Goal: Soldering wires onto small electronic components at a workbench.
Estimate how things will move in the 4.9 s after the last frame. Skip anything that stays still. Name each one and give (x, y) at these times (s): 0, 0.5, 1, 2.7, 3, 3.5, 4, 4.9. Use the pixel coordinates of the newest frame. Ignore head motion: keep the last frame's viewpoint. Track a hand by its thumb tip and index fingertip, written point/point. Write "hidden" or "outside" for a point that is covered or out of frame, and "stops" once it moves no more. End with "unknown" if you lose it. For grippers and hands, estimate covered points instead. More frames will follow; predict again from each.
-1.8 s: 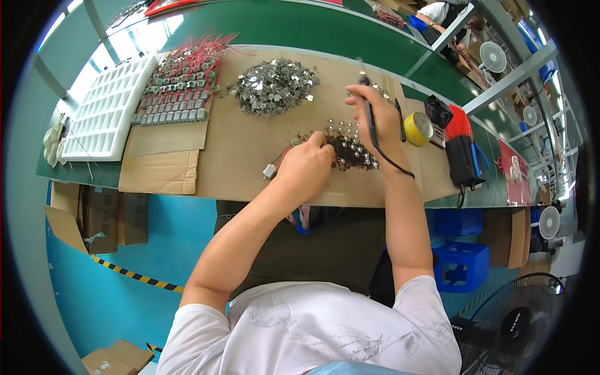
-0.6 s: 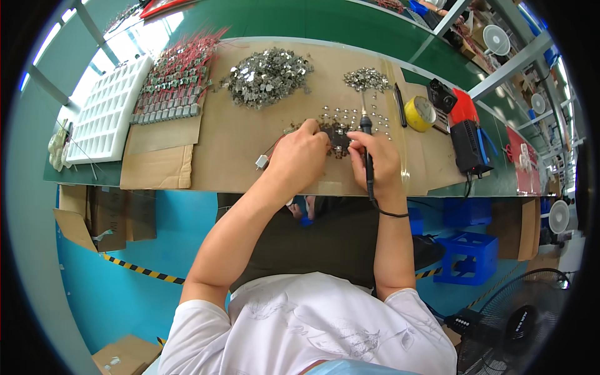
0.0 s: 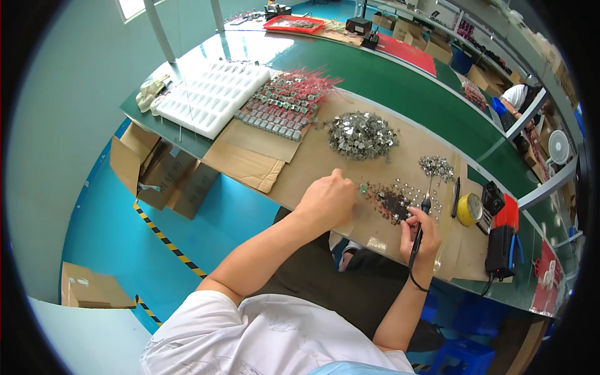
black soldering iron: (421, 225) (416, 224) (415, 225) (412, 222) (413, 223) (408, 217) (406, 216) (401, 213)
small battery and circuit board with red wires: (361, 189) (341, 151) (246, 59) hidden hidden hidden hidden hidden
small battery and circuit board with red wires: hidden hidden hidden (238, 99) (240, 104) (219, 83) (355, 193) (369, 219)
left hand: (351, 204)/(338, 197) (320, 142)/(313, 141) (235, 58)/(232, 60) (235, 112)/(237, 103) (235, 114)/(239, 108) (212, 85)/(218, 70) (326, 202)/(352, 196) (340, 218)/(354, 218)

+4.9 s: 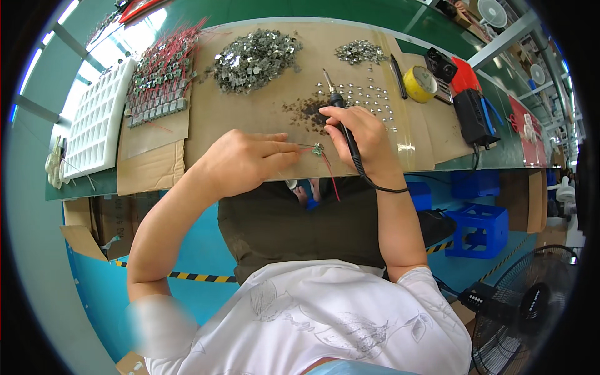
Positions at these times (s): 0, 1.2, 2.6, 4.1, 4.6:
black soldering iron: (345, 124) (347, 122) (382, 147) (383, 149) (365, 143)
small square metal contact tab: hidden (292, 82) (328, 121) stops
left hand: (278, 164)/(293, 155) (303, 81)/(294, 85) (305, 122)/(301, 119) (312, 117)/(306, 116) (302, 132)/(318, 121)
right hand: (334, 126)/(326, 110) (333, 123)/(328, 107) (368, 138)/(366, 132) (368, 140)/(366, 133) (346, 144)/(345, 127)

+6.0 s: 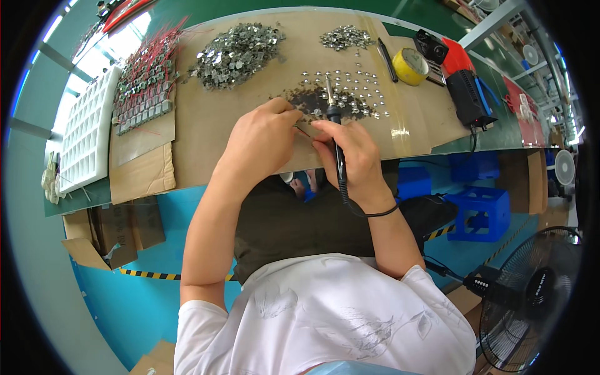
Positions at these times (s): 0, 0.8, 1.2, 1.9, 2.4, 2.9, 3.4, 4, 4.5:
black soldering iron: (337, 139) (336, 131) (325, 149) (369, 133) (369, 133) (369, 134) (368, 134) (368, 133) (375, 112)
left hand: (292, 130)/(299, 114) (299, 139)/(300, 134) (297, 117)/(291, 115) (299, 114)/(294, 114) (302, 110)/(295, 111) (303, 111)/(296, 112) (303, 112)/(296, 112) (303, 113)/(297, 113) (301, 117)/(297, 116)
right hand: (323, 143)/(318, 123) (317, 138)/(315, 115) (314, 152)/(309, 131) (355, 126)/(353, 120) (353, 126)/(353, 121) (353, 127)/(353, 121) (353, 127)/(352, 121) (353, 126)/(351, 121) (352, 105)/(355, 86)

